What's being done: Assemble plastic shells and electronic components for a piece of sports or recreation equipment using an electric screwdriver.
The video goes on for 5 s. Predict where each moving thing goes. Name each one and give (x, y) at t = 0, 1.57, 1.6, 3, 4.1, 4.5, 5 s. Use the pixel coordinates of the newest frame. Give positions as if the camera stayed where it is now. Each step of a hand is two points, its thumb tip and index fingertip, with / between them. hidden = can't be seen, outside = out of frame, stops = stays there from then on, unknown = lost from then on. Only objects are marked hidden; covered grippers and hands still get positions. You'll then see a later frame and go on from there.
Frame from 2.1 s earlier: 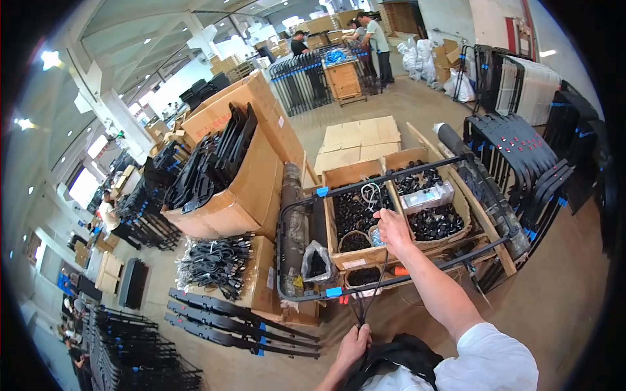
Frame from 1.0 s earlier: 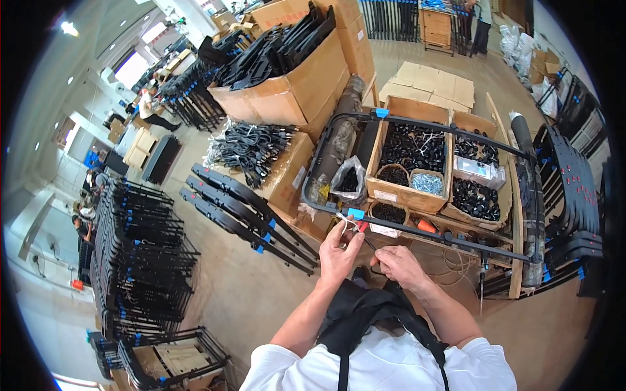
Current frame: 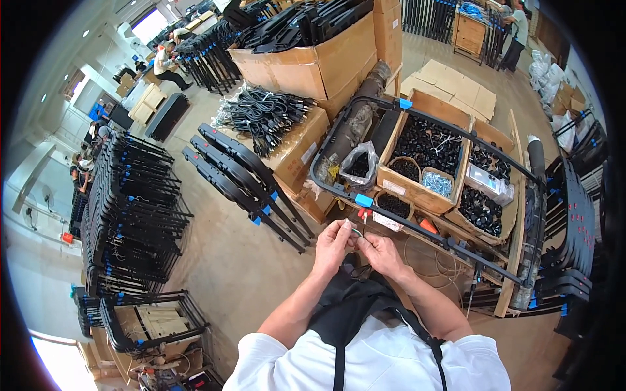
black power cord with white wire ends: (356, 236) (343, 226) (343, 226) (332, 225) (331, 213) stops
left hand: (349, 225)/(354, 227) (337, 203)/(340, 210) (337, 203)/(340, 210) (330, 203)/(330, 208) (326, 231)/(333, 227) (322, 235)/(326, 241) (312, 230)/(317, 235)
right hand: (360, 241)/(359, 248) (350, 238)/(351, 245) (350, 238)/(351, 246) (338, 238)/(336, 245) (329, 224)/(325, 228) (338, 190)/(346, 191) (359, 174)/(354, 180)

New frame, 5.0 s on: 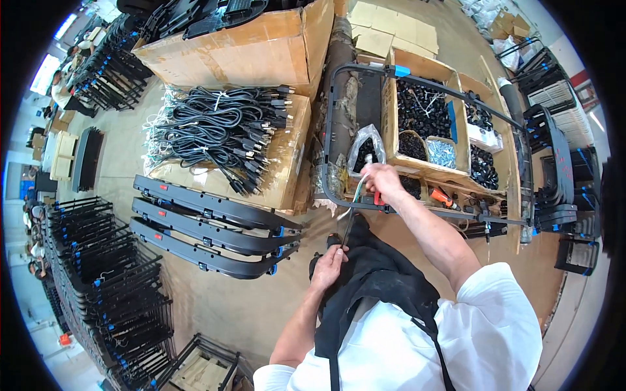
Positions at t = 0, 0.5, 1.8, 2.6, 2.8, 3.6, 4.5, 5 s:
black power cord with white wire ends: (350, 219) (346, 212) (339, 209) (342, 210) (343, 210) (345, 205) (346, 210) (346, 210)
small black cord clip: hidden hidden hidden hidden (363, 162) (371, 168) (367, 219) (351, 209)
left hand: (340, 251)/(344, 252) (339, 234)/(342, 235) (345, 212)/(347, 214) (349, 211)/(352, 214) (348, 211)/(351, 214) (352, 207)/(354, 209) (348, 208)/(349, 212) (348, 210)/(349, 213)
right hand: (366, 168)/(362, 175) (348, 143)/(343, 151) (360, 150)/(357, 151) (364, 164)/(368, 161) (361, 160)/(362, 160) (375, 166)/(372, 172) (371, 217)/(367, 217) (355, 208)/(350, 208)

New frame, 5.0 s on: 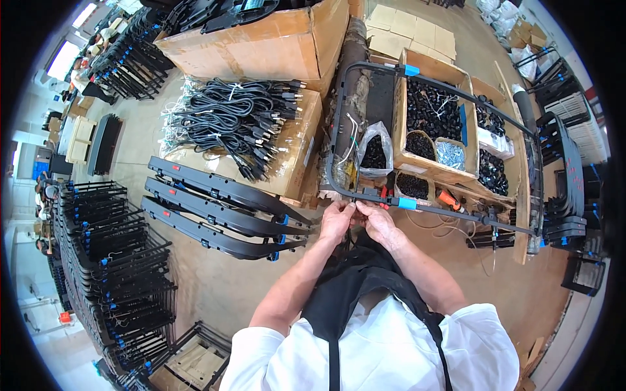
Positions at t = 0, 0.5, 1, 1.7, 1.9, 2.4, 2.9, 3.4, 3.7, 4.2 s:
black power cord with white wire ends: (350, 203) (336, 209) (331, 215) (329, 212) (338, 207) (370, 201) (354, 207) stops
small black cord clip: (355, 202) (341, 203) (349, 205) (345, 206) (352, 206) (367, 208) (351, 213) (350, 208) (349, 206) hidden
red-handled pliers: (384, 195) hidden hidden hidden hidden (408, 181) (377, 229) (362, 229) stops
left hand: (352, 203)/(353, 207) (347, 213)/(347, 206) (349, 212)/(348, 208) (348, 211)/(350, 210) (348, 212)/(350, 216) (365, 211)/(368, 213) (350, 213)/(355, 214) (349, 211)/(354, 216) (346, 211)/(351, 213) (341, 207)/(344, 213)
right hand: (360, 201)/(355, 201) (349, 208)/(342, 199) (359, 204)/(358, 198) (352, 210)/(351, 206) (355, 221)/(349, 211) (394, 189)/(409, 185) (370, 243)/(371, 244) (365, 248)/(370, 221) (364, 251)/(369, 218) (361, 250)/(368, 214)

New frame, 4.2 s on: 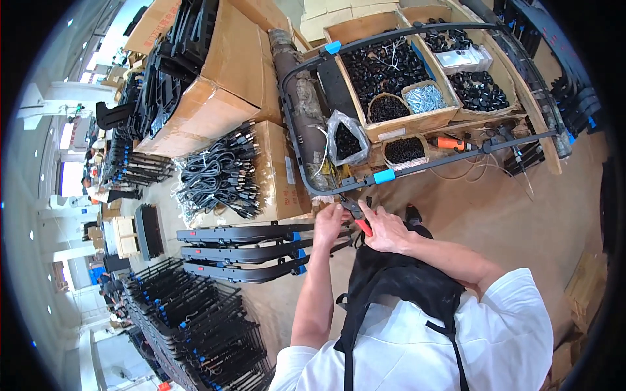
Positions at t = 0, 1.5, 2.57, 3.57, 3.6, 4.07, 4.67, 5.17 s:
black power cord with white wire ends: (338, 199) (340, 205) (349, 214) stops
red-handled pliers: (360, 221) (357, 215) (395, 177) (382, 174) stops
black vented plastic shell: hidden hidden hidden (120, 111) (126, 109) (333, 94) (333, 123) (312, 123)
left hand: (340, 204)/(347, 207) (345, 162)/(340, 167) (356, 169)/(351, 175) (149, 146)/(147, 140) (154, 148)/(153, 141) (336, 186)/(326, 174) (312, 207)/(319, 201) (337, 166)/(339, 161)
right hand: (371, 237)/(364, 200) (356, 236)/(356, 201) (396, 172)/(400, 171) (404, 179)/(396, 173) (396, 169)/(388, 164) (333, 108)/(328, 105) (332, 135)/(338, 132) (380, 112)/(384, 104)

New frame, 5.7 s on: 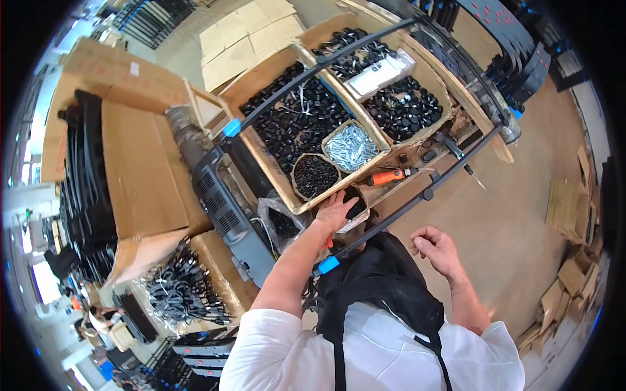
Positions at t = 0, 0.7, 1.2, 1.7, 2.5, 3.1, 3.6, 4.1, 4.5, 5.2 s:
orange electric screwdriver: (387, 177) (385, 176) (398, 171) (430, 210) (409, 195) (309, 247) (250, 238) (207, 227) (208, 231) (203, 230)
handful of small black screws: hidden hidden (341, 212) (353, 210) (325, 214) (290, 244) (262, 238) (268, 236) (269, 239) hidden
left hand: (343, 220)/(354, 200) (345, 207)/(342, 206) (343, 200)/(346, 210) (357, 195)/(361, 201) (319, 197)/(326, 200) (271, 240)/(278, 237) (246, 234)/(249, 229) (253, 231)/(257, 223) (256, 234)/(258, 225) (236, 277)/(246, 272)
right hand: (415, 239)/(410, 236) (375, 184)/(373, 189) (384, 172)/(385, 176) (414, 205)/(412, 201) (385, 208)/(388, 172) (305, 258)/(285, 240) (250, 252)/(230, 233) (210, 243)/(195, 226) (212, 245)/(197, 231) (207, 247)/(194, 234)

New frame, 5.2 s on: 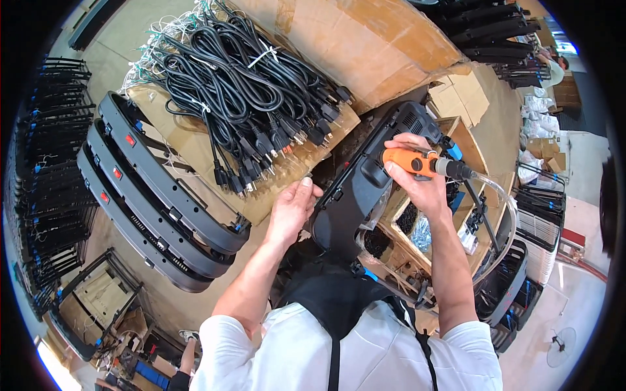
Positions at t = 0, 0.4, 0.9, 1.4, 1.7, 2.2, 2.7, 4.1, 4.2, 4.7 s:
black vented plastic shell: (366, 180) (366, 180) (372, 174) (378, 177) (376, 176) (372, 176) (369, 177) (370, 186) stops
orange electric screwdriver: (413, 162) (409, 160) (409, 160) (424, 168) (421, 169) (411, 166) (405, 165) (411, 316) (406, 318) (392, 316)
left hand: (307, 181)/(320, 192) (319, 192)/(323, 193) (332, 198)/(331, 194) (341, 205)/(339, 197) (339, 207)/(336, 199) (334, 206)/(334, 200) (335, 202)/(329, 200) (351, 274)/(354, 281) (348, 272)/(353, 278) (346, 264)/(353, 270)
right hand: (389, 165)/(397, 140) (387, 166)/(395, 140) (386, 166)/(392, 142) (399, 172)/(407, 146) (397, 171)/(407, 145) (388, 170)/(393, 152) (384, 171)/(389, 150) (397, 319)/(412, 301) (390, 319)/(403, 302) (375, 315)/(389, 299)

